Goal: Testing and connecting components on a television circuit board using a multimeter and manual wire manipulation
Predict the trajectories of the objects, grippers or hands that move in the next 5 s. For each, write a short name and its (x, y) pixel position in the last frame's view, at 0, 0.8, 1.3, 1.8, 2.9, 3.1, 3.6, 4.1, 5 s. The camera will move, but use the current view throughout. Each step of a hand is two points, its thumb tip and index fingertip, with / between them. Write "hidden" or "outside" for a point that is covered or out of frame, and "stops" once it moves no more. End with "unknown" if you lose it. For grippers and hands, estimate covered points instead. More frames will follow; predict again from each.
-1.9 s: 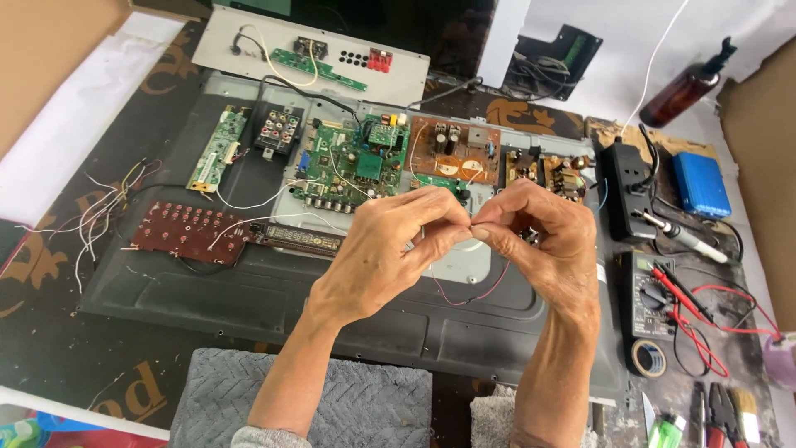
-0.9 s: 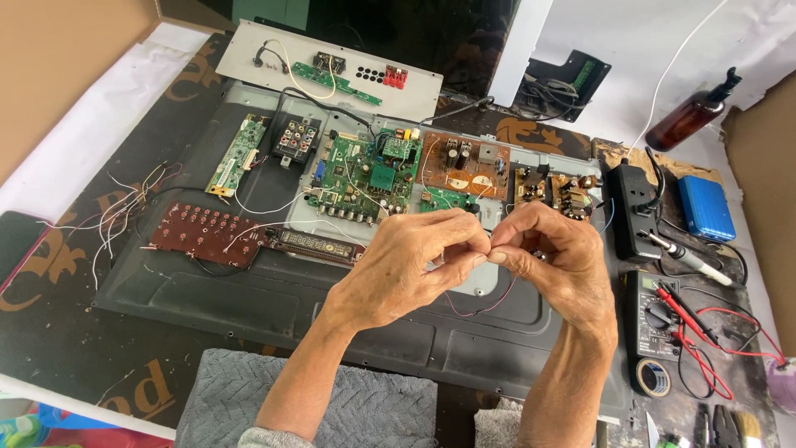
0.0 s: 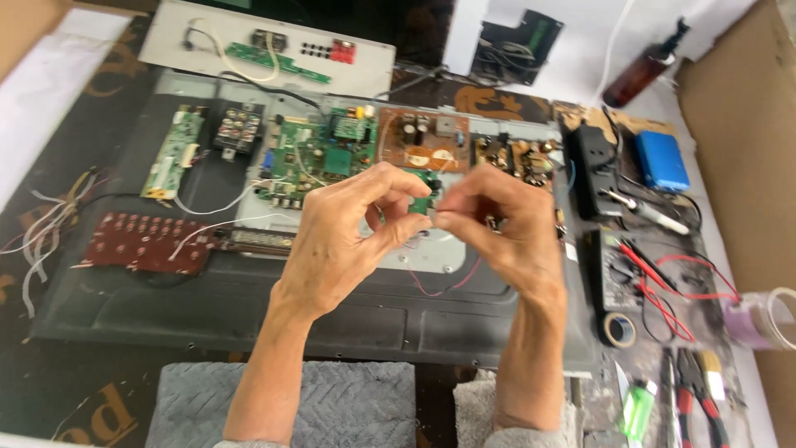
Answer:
thin red and black wire: (420, 289) (407, 284) (410, 284) (407, 281) (396, 279) stops
left hand: (434, 220)/(430, 211) (411, 236)/(420, 230) (409, 232)/(414, 224) (329, 154)/(334, 151) (343, 166)/(354, 164) (385, 197)/(386, 184) (387, 208)/(380, 212) (389, 203)/(388, 211) (393, 197)/(378, 217)
right hand: (435, 214)/(445, 211) (423, 214)/(445, 216) (422, 204)/(439, 208) (420, 222)/(418, 223) (394, 232)/(395, 236) (395, 233)/(395, 237) (395, 234)/(392, 234) (400, 226)/(402, 228) (406, 221)/(405, 226)

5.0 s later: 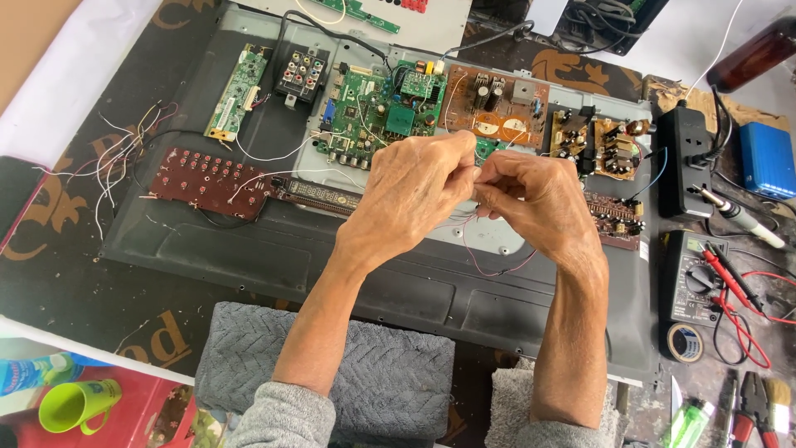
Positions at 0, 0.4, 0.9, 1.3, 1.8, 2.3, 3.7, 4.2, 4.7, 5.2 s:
left hand: (467, 162)/(450, 182) (466, 157)/(455, 184) (469, 140)/(456, 164) (448, 128)/(454, 143) (385, 107)/(411, 115) (350, 97)/(381, 100) (311, 83)/(337, 76) (327, 80)/(344, 81) (336, 86)/(351, 87) (340, 89)/(354, 90)
right hand: (475, 191)/(474, 196) (468, 194)/(469, 195) (445, 220)/(438, 209) (423, 233)/(412, 240) (425, 218)/(422, 230) (431, 217)/(430, 218) (652, 105)/(650, 100) (785, 127)/(778, 128) (761, 119)/(759, 117) (748, 113)/(740, 118)

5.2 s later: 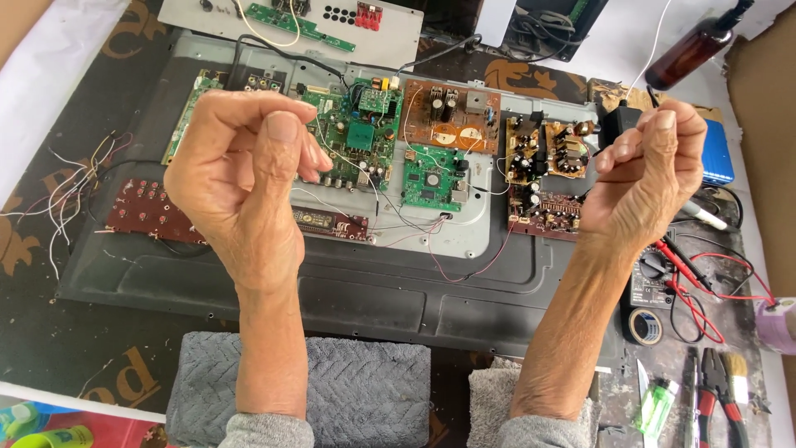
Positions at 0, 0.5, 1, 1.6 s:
left hand: (283, 118)/(300, 116) (280, 123)/(291, 120) (282, 124)/(287, 126) (294, 124)/(296, 126)
right hand: (670, 114)/(665, 118) (567, 159)/(567, 154) (564, 159)/(569, 167) (600, 142)/(596, 153)

